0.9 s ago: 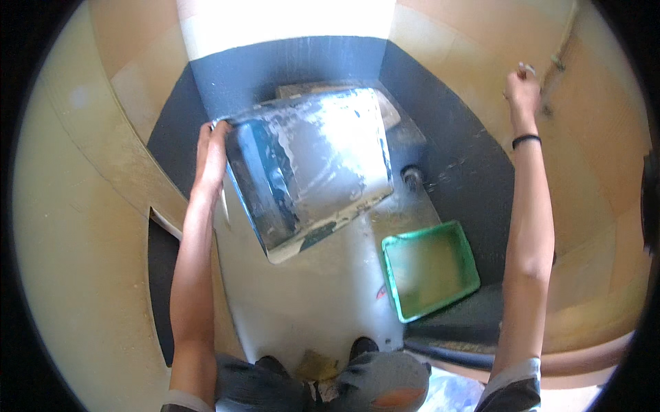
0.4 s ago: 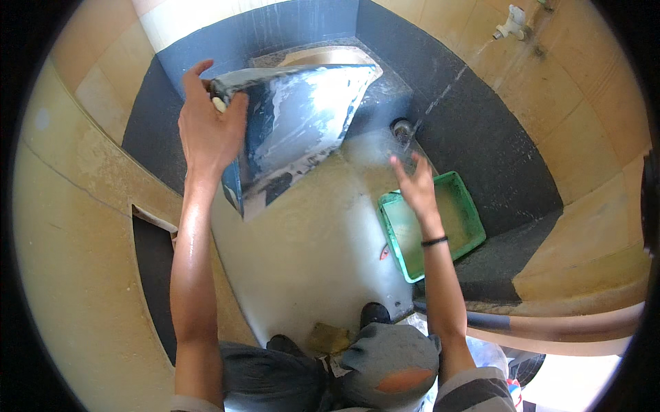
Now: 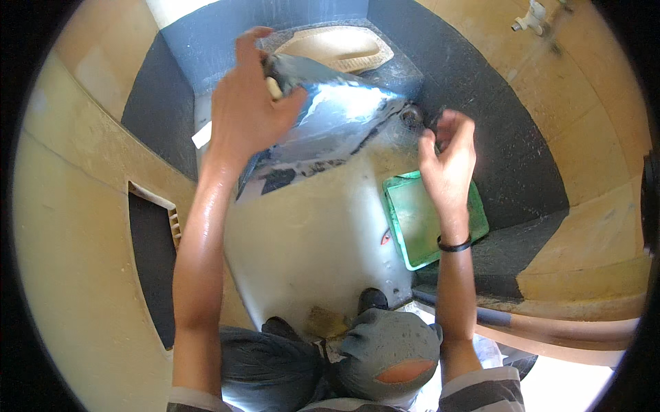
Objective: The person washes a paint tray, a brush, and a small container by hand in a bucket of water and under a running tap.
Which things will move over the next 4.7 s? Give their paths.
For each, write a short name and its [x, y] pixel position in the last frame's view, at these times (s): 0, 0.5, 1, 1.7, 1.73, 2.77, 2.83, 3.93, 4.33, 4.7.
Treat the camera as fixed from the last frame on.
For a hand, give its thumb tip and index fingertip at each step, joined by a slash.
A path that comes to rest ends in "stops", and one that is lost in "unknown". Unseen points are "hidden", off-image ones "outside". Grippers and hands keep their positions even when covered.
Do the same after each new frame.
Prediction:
blue-grey metal tray with patchy paint: [315, 129] [229, 92] [226, 99] [223, 97] [224, 99] [229, 91] [236, 86] [231, 92] [235, 96] [231, 99]
flat brush with red handle: [386, 237] hidden hidden [384, 223] [384, 226] hidden hidden hidden [384, 183] [431, 208]
left hand: [296, 86]/[266, 31] [144, 47]/[121, 28] [123, 60]/[111, 40] [129, 60]/[117, 45] [130, 57]/[117, 42] [141, 44]/[119, 31] [151, 39]/[126, 26] [164, 35]/[133, 22] [159, 36]/[135, 22] [143, 44]/[125, 32]
right hand: [419, 140]/[448, 115] [380, 240]/[383, 241] [384, 238]/[388, 239] [371, 222]/[378, 227] [371, 224]/[376, 225] [371, 222]/[374, 220] [373, 222]/[377, 221] [373, 199]/[376, 195] [411, 171]/[403, 172] [446, 205]/[443, 205]

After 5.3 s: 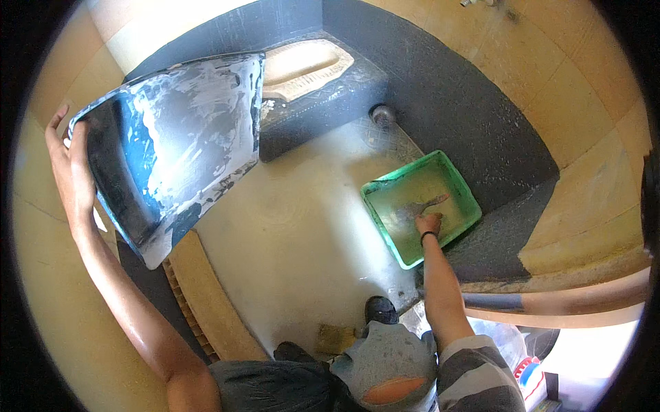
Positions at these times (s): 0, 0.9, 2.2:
green rectangular plastic tub: [422, 207] [424, 211] [503, 336]
right hand: [412, 211]/[432, 208] [395, 249]/[399, 242] unknown

